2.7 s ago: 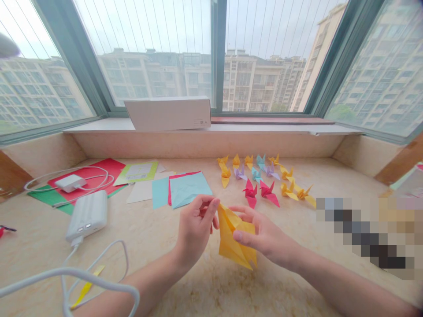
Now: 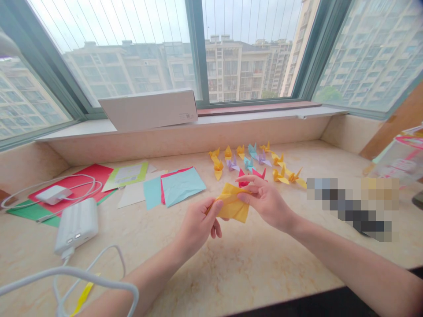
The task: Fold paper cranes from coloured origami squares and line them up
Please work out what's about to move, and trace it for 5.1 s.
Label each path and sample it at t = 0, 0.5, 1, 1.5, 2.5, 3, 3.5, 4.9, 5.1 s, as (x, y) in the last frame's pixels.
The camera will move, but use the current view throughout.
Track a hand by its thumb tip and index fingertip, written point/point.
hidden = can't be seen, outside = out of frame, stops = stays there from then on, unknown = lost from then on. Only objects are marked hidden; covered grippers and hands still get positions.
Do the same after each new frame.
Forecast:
partly folded yellow origami paper: (232, 203) (236, 211) (233, 216) (239, 196) (240, 191) (240, 191) (243, 182) (225, 199) (225, 198)
left hand: (223, 200)/(226, 213) (227, 207)/(229, 214) (224, 207)/(220, 223) (220, 196)/(218, 212) (215, 191)/(216, 205) (214, 192)/(214, 207) (213, 191)/(217, 211) (224, 203)/(232, 198) (234, 215)/(235, 200)
right hand: (238, 195)/(235, 183) (235, 202)/(235, 202) (232, 205)/(232, 203) (242, 187)/(243, 185) (247, 182)/(248, 181) (247, 182)/(248, 180) (252, 176)/(252, 175) (237, 209)/(233, 209) (238, 208)/(234, 208)

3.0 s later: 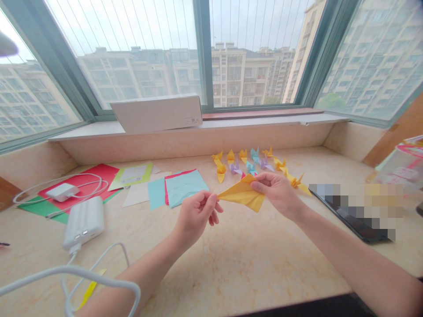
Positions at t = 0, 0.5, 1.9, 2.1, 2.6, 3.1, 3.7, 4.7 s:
partly folded yellow origami paper: (243, 194) (246, 185) (228, 202) (228, 201) (223, 199) (224, 198) (227, 203) (225, 199)
left hand: (217, 194)/(217, 208) (217, 193)/(220, 213) (228, 205)/(235, 200) (237, 217)/(237, 202) (228, 209)/(228, 193) (227, 209)/(231, 193) (235, 211)/(234, 199) (219, 201)/(226, 189)
right hand: (250, 185)/(250, 183) (255, 180)/(255, 179) (240, 212)/(235, 212) (241, 211)/(237, 210) (238, 220)/(230, 214) (239, 218)/(233, 212) (242, 214)/(233, 206) (241, 216)/(229, 213)

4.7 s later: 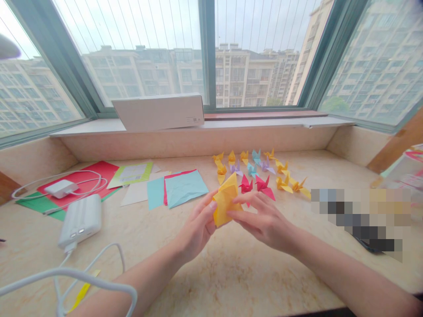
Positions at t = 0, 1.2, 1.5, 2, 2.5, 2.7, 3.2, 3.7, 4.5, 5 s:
partly folded yellow origami paper: (225, 201) (233, 197) (237, 193) (235, 192) (231, 199) (231, 197) (230, 195) (238, 199) (239, 208) (239, 215)
left hand: (219, 203)/(226, 191) (237, 216)/(236, 222) (238, 219)/(239, 227) (232, 211)/(236, 216) (237, 216)/(236, 222) (235, 211)/(236, 223) (234, 209)/(235, 221) (238, 214)/(239, 226) (234, 214)/(233, 224) (229, 207)/(235, 216)
right hand: (241, 219)/(228, 216) (242, 201)/(243, 202) (245, 199)/(246, 198) (245, 199)/(245, 199) (240, 203)/(242, 202) (240, 202)/(241, 203) (244, 198)/(238, 187) (243, 200)/(236, 199) (235, 219)/(236, 212) (244, 210)/(236, 208)

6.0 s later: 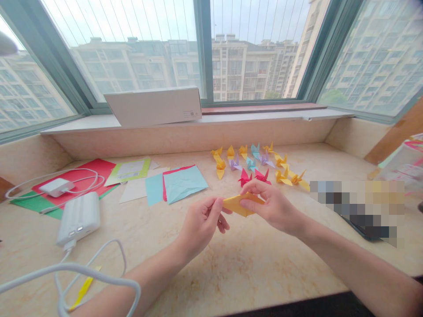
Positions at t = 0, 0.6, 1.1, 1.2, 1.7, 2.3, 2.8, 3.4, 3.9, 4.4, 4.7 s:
partly folded yellow origami paper: (238, 205) (239, 210) (242, 212) (243, 213) (234, 196) (231, 197) (230, 202) (230, 204) (233, 197) (243, 195) (242, 194)
left hand: (225, 199)/(229, 211) (233, 210)/(233, 224) (233, 212)/(232, 235) (234, 212)/(232, 235) (225, 199)/(228, 220) (239, 215)/(241, 217) (232, 206)/(241, 224) (231, 206)/(242, 218) (234, 208)/(243, 215) (236, 207)/(239, 229) (234, 208)/(238, 221)
right hand: (241, 202)/(241, 198) (241, 209)/(234, 187) (239, 208)/(234, 185) (240, 206)/(236, 199) (245, 193)/(243, 182) (238, 204)/(241, 199) (238, 213)/(228, 209) (241, 216)/(225, 212) (239, 204)/(245, 192) (236, 204)/(235, 206) (237, 200)/(235, 203)

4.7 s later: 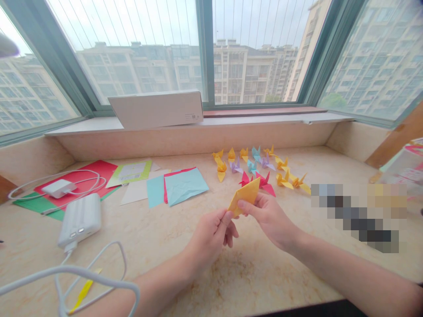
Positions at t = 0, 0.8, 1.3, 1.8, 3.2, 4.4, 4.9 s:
partly folded yellow origami paper: (243, 197) (245, 197) (241, 197) (233, 202) (233, 201) (240, 204) (232, 221)
left hand: (235, 211)/(239, 224) (235, 209)/(238, 223) (233, 208)/(235, 221) (226, 200)/(233, 208) (228, 204)/(227, 191) (232, 208)/(225, 187) (234, 208)/(233, 193)
right hand: (238, 203)/(236, 206) (239, 200)/(235, 204) (248, 192)/(254, 167) (241, 201)/(239, 193) (242, 210)/(245, 212) (249, 191)/(250, 190) (240, 209)/(242, 208)

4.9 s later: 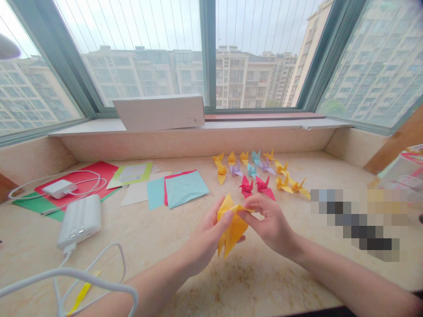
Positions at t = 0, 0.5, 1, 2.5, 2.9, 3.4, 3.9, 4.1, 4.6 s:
partly folded yellow origami paper: (232, 225) (237, 221) (237, 229) (242, 228) (242, 235) (234, 215) stops
left hand: (235, 211)/(234, 197) (242, 225)/(248, 225) (238, 216)/(247, 227) (242, 221)/(250, 237) (244, 224)/(246, 237) (232, 209)/(239, 215) (238, 214)/(238, 216) (243, 220)/(240, 216) (230, 206)/(234, 211)
right hand: (240, 213)/(242, 211) (244, 211)/(244, 205) (240, 209)/(241, 206) (248, 196)/(240, 204) (242, 203)/(239, 211) (238, 212)/(238, 205) (239, 218)/(232, 212) (241, 211)/(236, 207) (247, 213)/(234, 209)

